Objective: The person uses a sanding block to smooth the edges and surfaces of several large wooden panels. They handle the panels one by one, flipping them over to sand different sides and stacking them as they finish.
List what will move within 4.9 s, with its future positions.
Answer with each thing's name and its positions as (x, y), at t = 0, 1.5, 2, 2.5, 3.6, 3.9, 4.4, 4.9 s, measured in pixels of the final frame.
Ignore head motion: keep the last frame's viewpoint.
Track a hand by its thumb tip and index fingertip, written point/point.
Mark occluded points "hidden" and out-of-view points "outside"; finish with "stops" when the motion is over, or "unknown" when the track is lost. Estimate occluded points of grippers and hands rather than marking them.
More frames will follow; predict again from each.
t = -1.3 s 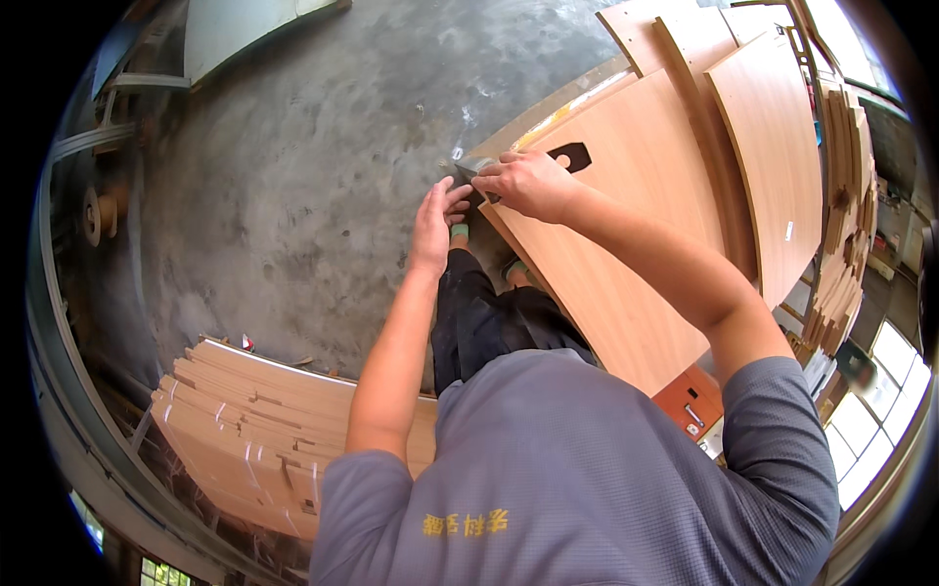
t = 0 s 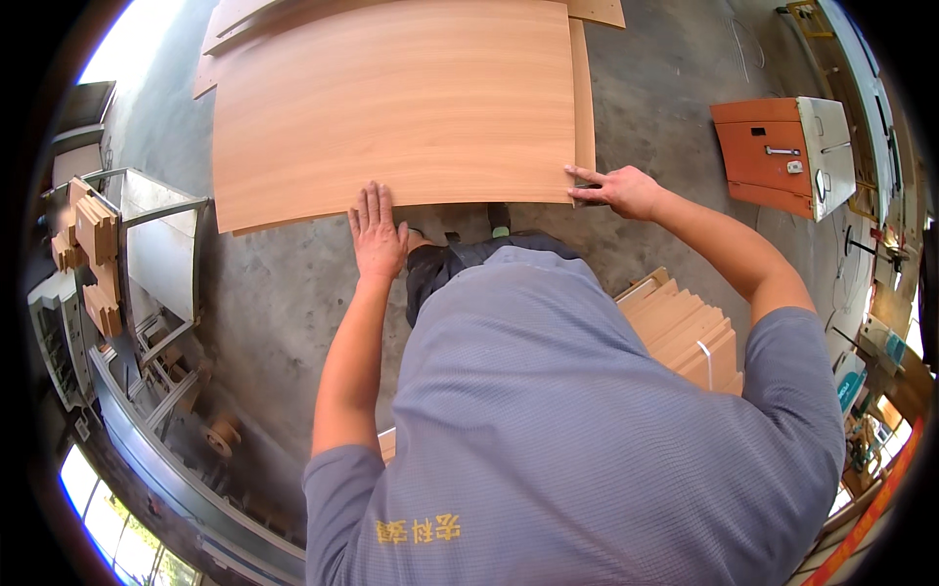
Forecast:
dark flat metal scraper (sanding tool): (590, 192) (252, 213) (590, 166) (624, 188) (634, 56) (629, 77) (569, 254) (387, 266)
large wooden panel with white label: (403, 110) (403, 110) (397, 102) (407, 103) (347, 15) (379, 57) (404, 142) hidden
left hand: (404, 223)/(382, 185) (289, 281)/(265, 272) (249, 219)/(263, 211) (256, 196)/(257, 195) (149, 121)/(153, 115) (186, 130)/(186, 134) (309, 150)/(291, 117) unknown
right hand: (614, 200)/(574, 191) (265, 209)/(249, 203) (573, 174)/(589, 149) (605, 192)/(608, 190) (643, 42)/(645, 23) (619, 67)/(622, 47) (575, 222)/(596, 231) (409, 250)/(434, 245)

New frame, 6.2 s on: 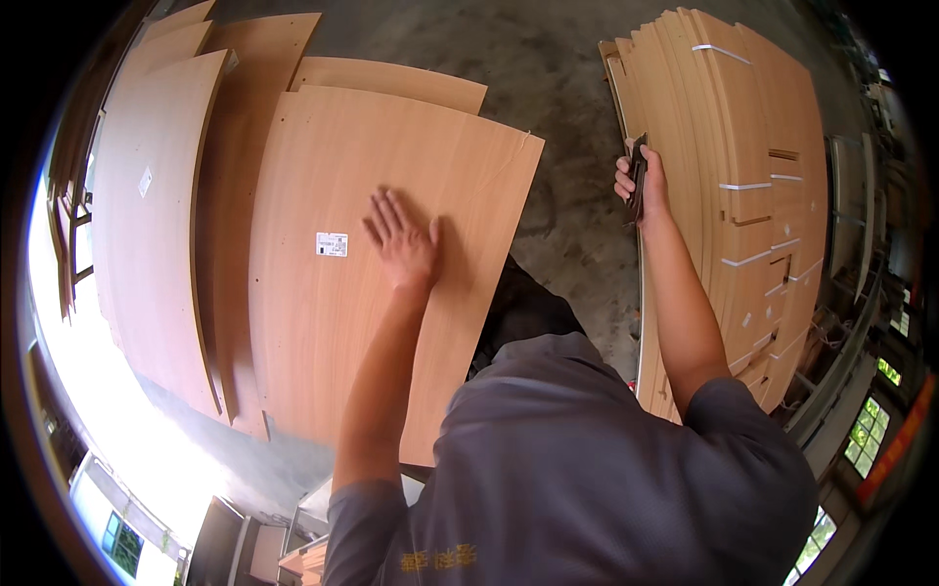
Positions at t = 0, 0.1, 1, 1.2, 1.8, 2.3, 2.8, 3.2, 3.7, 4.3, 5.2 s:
dark flat metal scraper (sanding tool): (637, 179) (636, 183) (537, 147) (481, 125) (332, 85) (328, 80) (282, 233) (272, 314) (276, 396) (277, 393) (269, 397)
large wooden panel with white label: (374, 271) (374, 271) (374, 271) (374, 271) (374, 271) (374, 271) (374, 271) (391, 288) (381, 298) (380, 309) (368, 319)
left hand: (437, 220)/(388, 195) (517, 183)/(485, 143) (315, 333)/(281, 333) (318, 335)/(283, 335) (321, 335)/(287, 333) (319, 335)/(283, 336) (320, 354)/(292, 372) (445, 439)/(436, 452) (444, 435)/(438, 436) stops
right hand: (631, 144)/(626, 146) (626, 151)/(625, 140) (533, 157)/(525, 127) (481, 134)/(469, 107) (336, 94)/(326, 84) (336, 79)/(311, 91) (290, 234)/(273, 243) (279, 315)/(268, 320) (280, 395)/(273, 397) (285, 397)/(274, 397) (275, 397)/(270, 402)

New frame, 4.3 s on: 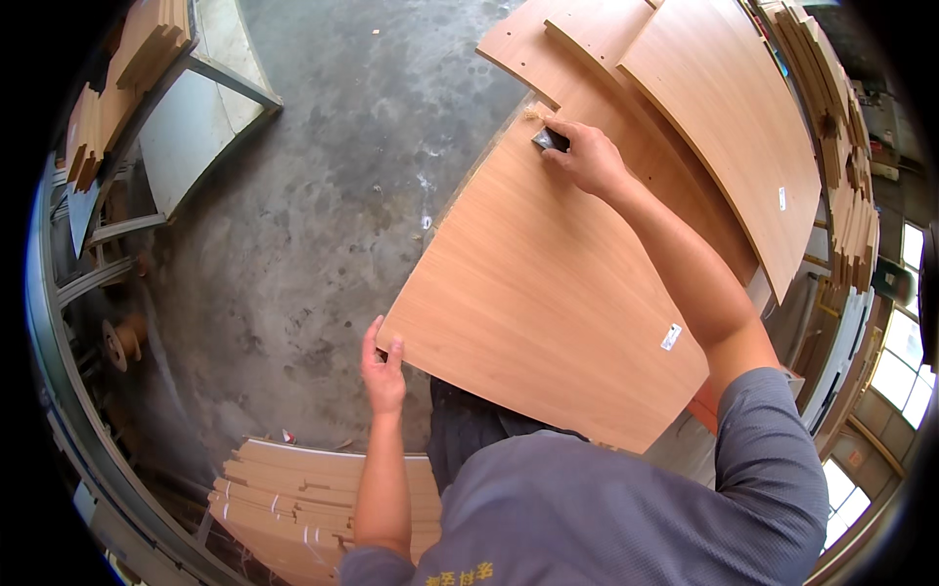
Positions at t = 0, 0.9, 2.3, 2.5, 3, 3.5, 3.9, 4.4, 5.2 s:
dark flat metal scraper (sanding tool): (556, 141) (552, 120) (534, 134) (503, 179) (463, 242) (531, 288) (683, 394) (640, 440) (580, 412)
large wooden panel with white label: (550, 293) (556, 286) (560, 293) (561, 303) (566, 308) (573, 300) (573, 300) (595, 326) (582, 337)
left hand: (399, 338)/(381, 318) (399, 341)/(383, 322) (402, 338)/(397, 329) (439, 356)/(426, 345) (456, 356)/(451, 349) (348, 306)/(352, 299) (337, 294)/(312, 294) (539, 396)/(538, 394) (518, 408)/(527, 381)
right hand: (548, 151)/(545, 124) (553, 134)/(537, 107) (531, 152)/(493, 144) (502, 195)/(465, 190) (454, 270)/(419, 266) (519, 296)/(501, 258) (676, 406)/(683, 380) (642, 449)/(633, 436) (579, 427)/(564, 403)

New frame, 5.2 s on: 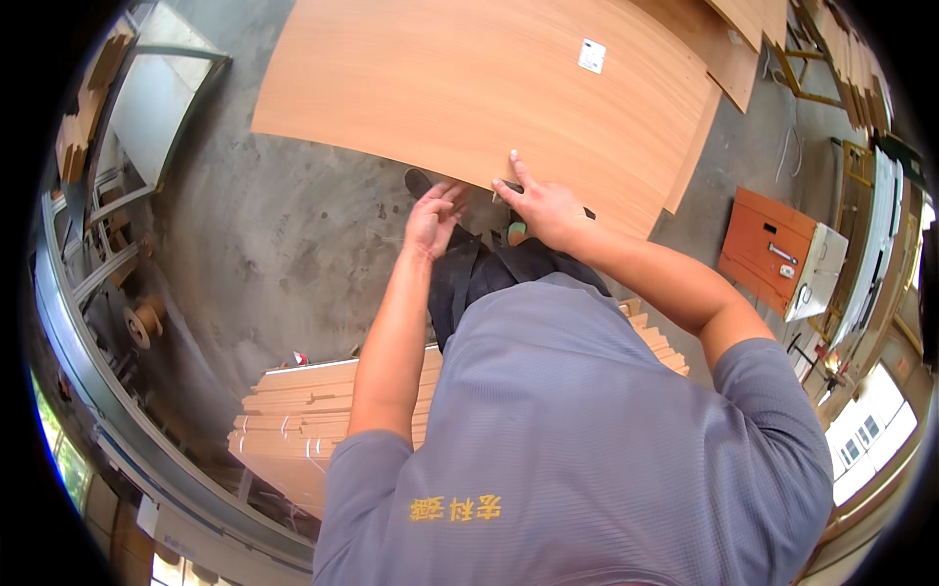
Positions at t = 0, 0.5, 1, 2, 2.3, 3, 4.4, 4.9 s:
dark flat metal scraper (sanding tool): (528, 195) (407, 140) (285, 98) (669, 247) (703, 248) (771, 125) (663, 142) (690, 91)
large wooden panel with white label: (491, 95) (468, 64) (476, 59) (500, 73) (560, 39) outside outside outside
left hand: (450, 205)/(458, 175) (502, 173)/(502, 164) (489, 168)/(493, 161) (273, 98)/(269, 113) (259, 72)/(258, 82) outside unknown
right hand: (534, 217)/(502, 185) (423, 149)/(385, 136) (306, 105)/(278, 83) (665, 234)/(659, 247) (700, 228)/(696, 249) (765, 105)/(771, 122) (658, 138)/(668, 138) (686, 94)/(692, 84)

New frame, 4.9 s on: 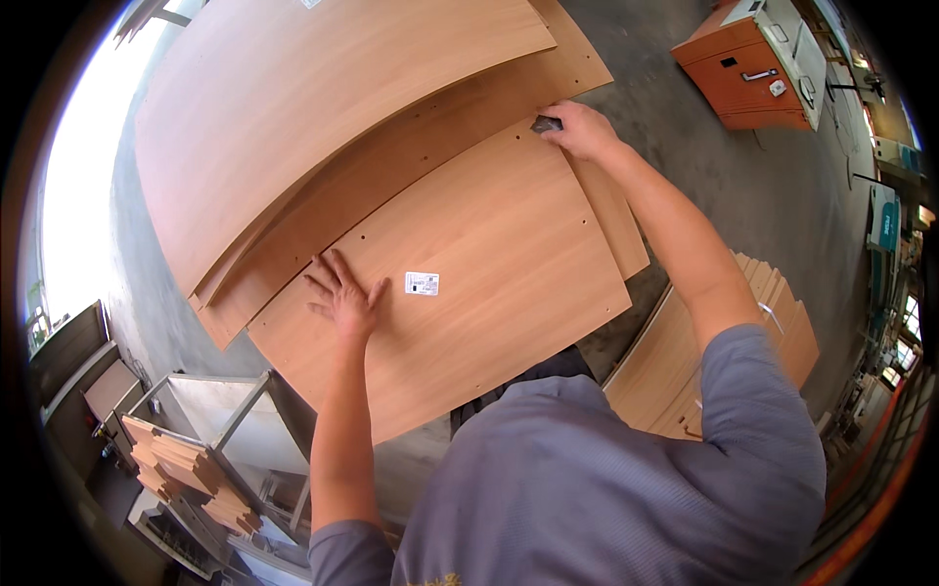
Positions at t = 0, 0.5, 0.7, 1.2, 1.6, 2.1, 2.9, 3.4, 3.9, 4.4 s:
dark flat metal scraper (sanding tool): (549, 125) (496, 148) (461, 166) (371, 217) (298, 270) (265, 292) (393, 396) (390, 423) (343, 371) (287, 295)
left hand: (386, 280)/(331, 252) (386, 291)/(325, 274) (366, 366)/(320, 370) (384, 405)/(342, 411) (386, 402)/(344, 407) (385, 398)/(344, 405) (370, 413)/(353, 403) (364, 409)/(383, 397) (389, 407)/(391, 398) (387, 416)/(387, 410)
right hand: (549, 134)/(543, 112) (500, 156)/(480, 142) (465, 175)/(445, 160) (378, 227)/(358, 214) (303, 280)/(293, 269) (272, 300)/(263, 292) (413, 400)/(380, 388) (409, 431)/(380, 414) (353, 376)/(336, 358) (282, 298)/(277, 282)

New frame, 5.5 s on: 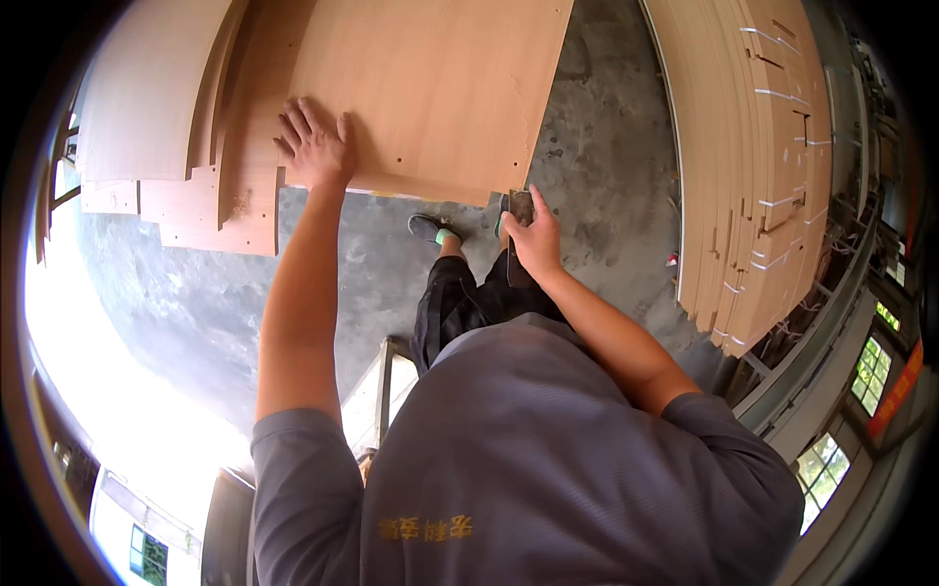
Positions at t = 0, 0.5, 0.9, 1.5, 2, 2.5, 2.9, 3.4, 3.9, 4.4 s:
dark flat metal scraper (sanding tool): (519, 227) (511, 233) (502, 225) (536, 155) (577, 18) outside (643, 38) (639, 132) (629, 98) (554, 99)
wooden panel with notched corners and drilled holes: (425, 73) (425, 73) (425, 73) (425, 73) (425, 73) (425, 73) outside outside outside outside
left hand: (345, 113)/(300, 97) (343, 115)/(297, 99) (345, 117)/(301, 100) (350, 124)/(304, 107) (342, 140)/(296, 123) (333, 146)/(284, 138) (519, 98)/(501, 49) (546, 81)/outside outside/(205, 8) (346, 12)/outside
right hand: (506, 216)/(532, 188) (500, 215)/(527, 197) (494, 208)/(524, 195) (522, 145)/(545, 127) outside outside (636, 15)/(638, 20) (624, 109)/(624, 108) (619, 78)/(623, 70) (543, 93)/(564, 65)

